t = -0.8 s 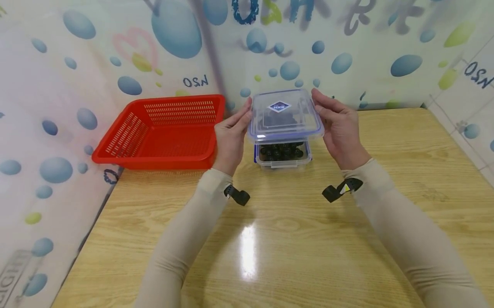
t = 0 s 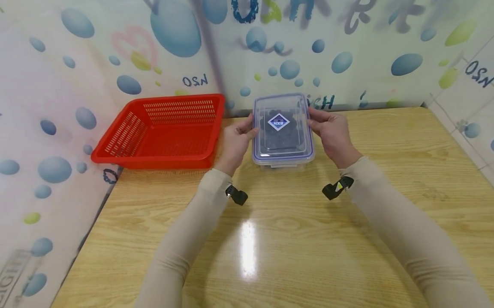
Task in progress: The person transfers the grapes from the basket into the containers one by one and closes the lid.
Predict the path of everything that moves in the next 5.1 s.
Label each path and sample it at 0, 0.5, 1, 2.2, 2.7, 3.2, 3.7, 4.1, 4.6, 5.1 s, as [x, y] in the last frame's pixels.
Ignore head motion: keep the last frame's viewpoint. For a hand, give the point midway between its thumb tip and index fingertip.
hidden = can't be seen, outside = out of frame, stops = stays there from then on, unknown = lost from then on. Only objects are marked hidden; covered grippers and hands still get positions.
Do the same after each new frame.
left hand: [252, 120] [256, 123] [255, 124] [257, 126] [257, 128] [256, 128] [256, 135] stops
right hand: [304, 114] [303, 118] [300, 120] [300, 121] [300, 123] [301, 123] [302, 127] [305, 126] [301, 125] [301, 125]

